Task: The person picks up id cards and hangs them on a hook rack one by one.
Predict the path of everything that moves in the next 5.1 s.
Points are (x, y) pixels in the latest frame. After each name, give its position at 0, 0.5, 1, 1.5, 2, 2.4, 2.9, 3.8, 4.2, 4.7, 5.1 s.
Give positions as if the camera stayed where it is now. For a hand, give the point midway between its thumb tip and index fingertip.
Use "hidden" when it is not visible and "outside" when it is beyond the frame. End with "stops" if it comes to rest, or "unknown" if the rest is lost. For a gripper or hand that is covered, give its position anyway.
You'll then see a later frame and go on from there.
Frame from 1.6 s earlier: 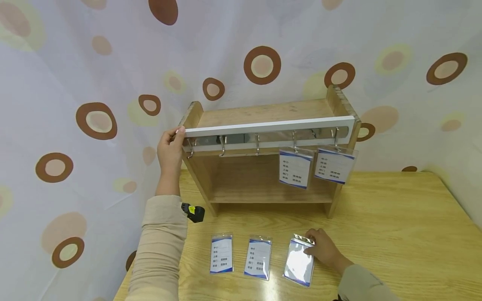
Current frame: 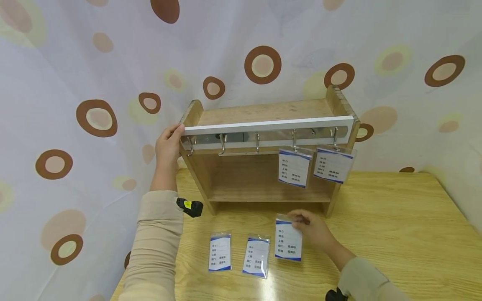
blue and white ID card: (288, 238) (279, 226) (276, 211) (273, 200) (265, 188) (258, 182) (257, 177) (257, 180) (259, 177) (259, 171) (260, 169)
right hand: (294, 217) (285, 205) (284, 191) (281, 179) (273, 167) (267, 160) (264, 155) stops

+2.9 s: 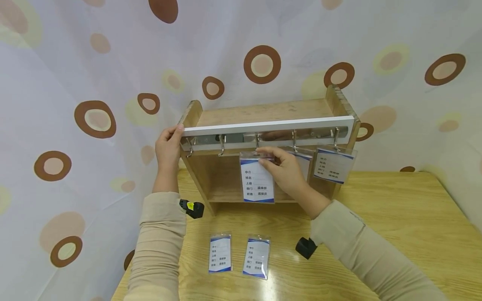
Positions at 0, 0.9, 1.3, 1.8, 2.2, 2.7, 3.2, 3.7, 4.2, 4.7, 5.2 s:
blue and white ID card: (257, 178) (257, 180) (259, 177) (259, 172) (260, 169) stops
right hand: (263, 156) (263, 154) (263, 154) (263, 154) (264, 153) (268, 153) (277, 163) (280, 181) (281, 198) (275, 214) (272, 228)

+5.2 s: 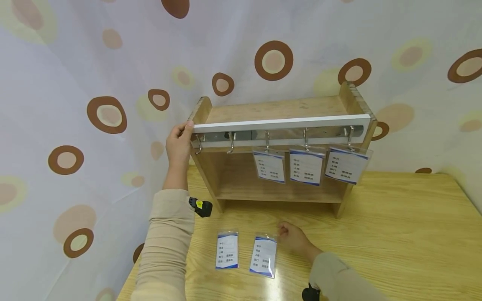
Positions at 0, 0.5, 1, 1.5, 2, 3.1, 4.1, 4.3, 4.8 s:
blue and white ID card: (264, 255) (264, 255) (263, 256) (263, 257) (265, 255) (267, 232) (260, 203) (255, 198) (245, 189)
right hand: (280, 229) (277, 235) (274, 239) (275, 241) (278, 237) (274, 213) (268, 184) (264, 180) (253, 169)

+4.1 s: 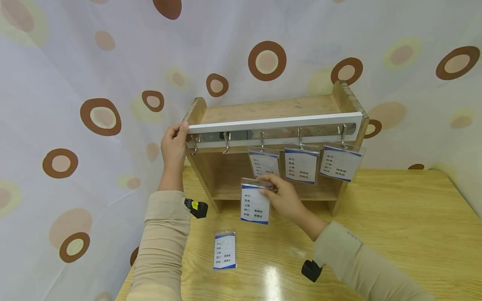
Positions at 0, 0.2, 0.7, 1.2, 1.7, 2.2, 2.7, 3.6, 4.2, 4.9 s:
blue and white ID card: (255, 201) (251, 197) (241, 187) (233, 177) (229, 177) (227, 178) (227, 178) (230, 172) (230, 166) (231, 164)
right hand: (264, 183) (260, 179) (249, 168) (239, 159) (234, 153) (232, 152) (232, 152) (234, 152) (235, 151) (235, 147)

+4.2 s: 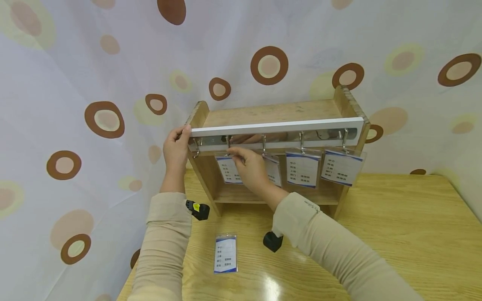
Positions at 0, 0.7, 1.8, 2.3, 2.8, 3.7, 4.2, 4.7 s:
left hand: (197, 127) (190, 130) (210, 197) (222, 218) (226, 228) (228, 233) (230, 236) (230, 238)
right hand: (236, 154) (237, 150) (325, 131) (349, 126) stops

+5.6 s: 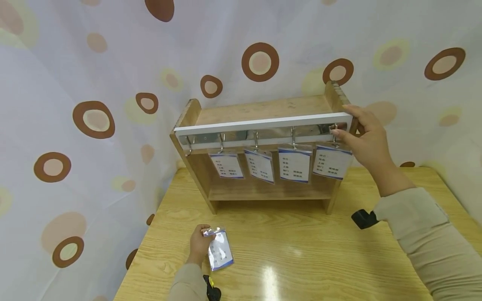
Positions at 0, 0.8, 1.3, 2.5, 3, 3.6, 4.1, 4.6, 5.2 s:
blue and white ID card: (219, 250) (214, 226) (213, 209) (200, 186) (197, 179) (196, 179) (196, 179) (196, 172) (197, 168)
left hand: (219, 228) (215, 205) (213, 190) (196, 167) (191, 159) (191, 157) (193, 156) stops

